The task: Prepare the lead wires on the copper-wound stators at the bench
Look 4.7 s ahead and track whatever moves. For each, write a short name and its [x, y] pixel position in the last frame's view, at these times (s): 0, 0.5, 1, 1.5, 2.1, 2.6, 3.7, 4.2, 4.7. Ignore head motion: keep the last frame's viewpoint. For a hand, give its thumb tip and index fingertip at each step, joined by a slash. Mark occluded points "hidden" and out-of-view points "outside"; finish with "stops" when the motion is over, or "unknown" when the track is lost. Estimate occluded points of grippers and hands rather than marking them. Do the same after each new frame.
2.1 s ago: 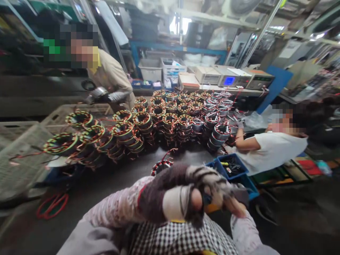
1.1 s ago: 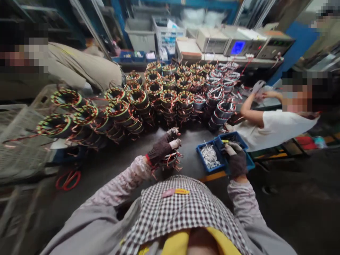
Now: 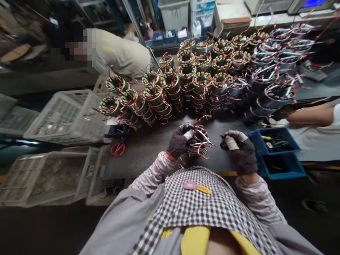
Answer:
copper-wound stator with lead wires: [197, 140] [197, 140] [198, 141] [197, 141] [197, 141] [196, 141] [191, 140] [190, 136] [191, 139]
thin black wire sleeve: [223, 137] [215, 145] [213, 145] [216, 146] [212, 145] [212, 145] [210, 143] [215, 142] [212, 142]
left hand: [198, 132]/[193, 129] [203, 133]/[199, 129] [201, 134]/[197, 130] [203, 134]/[198, 131] [204, 134]/[199, 131] [203, 134]/[198, 131] [208, 134]/[202, 130] unknown
right hand: [223, 137]/[222, 135] [218, 149]/[216, 145] [218, 149]/[217, 146] [221, 150]/[219, 149] [214, 147]/[212, 147] [213, 147]/[212, 147] [208, 150]/[208, 148] [214, 146]/[217, 152] [210, 152]/[209, 150]

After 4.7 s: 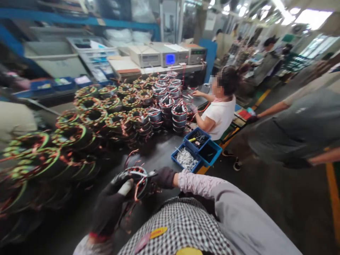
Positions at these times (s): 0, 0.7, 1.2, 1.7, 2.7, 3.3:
copper-wound stator with lead wires: [136, 183] [128, 191] [129, 189] [134, 186] stops
thin black wire sleeve: [151, 175] [147, 184] stops
left hand: [135, 180]/[133, 176] [128, 184]/[130, 180] [124, 182]/[122, 181] [127, 183]/[127, 184] [125, 183]/[122, 184] [126, 188]/[123, 184]
right hand: [154, 187]/[154, 185] [152, 179]/[154, 176] [158, 186]/[158, 187] [156, 185]/[155, 180] [163, 187]/[162, 187] [159, 181]/[158, 179]

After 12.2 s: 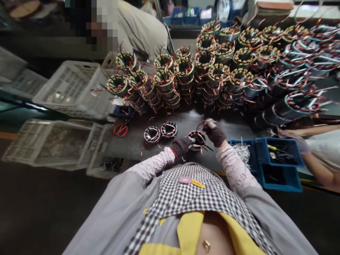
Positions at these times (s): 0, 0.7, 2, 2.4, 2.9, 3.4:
copper-wound stator with lead wires: [196, 140] [194, 141] [194, 140] [192, 141] [172, 138] [154, 136]
left hand: [191, 145]/[193, 143] [191, 133]/[193, 131] unknown
right hand: [202, 120]/[200, 125] [194, 136]/[194, 137] [203, 144]/[204, 146] [200, 126]/[199, 128] [212, 151]/[209, 151] [197, 141]/[196, 141]

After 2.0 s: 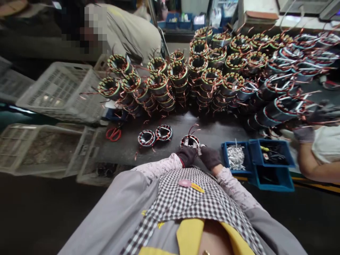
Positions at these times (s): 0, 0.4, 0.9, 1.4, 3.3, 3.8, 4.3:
copper-wound stator with lead wires: [190, 145] [188, 145] [168, 143] [149, 141] stops
right hand: [199, 149]/[200, 150] [195, 131]/[194, 132] [208, 155]/[205, 155] [192, 146]/[191, 145] unknown

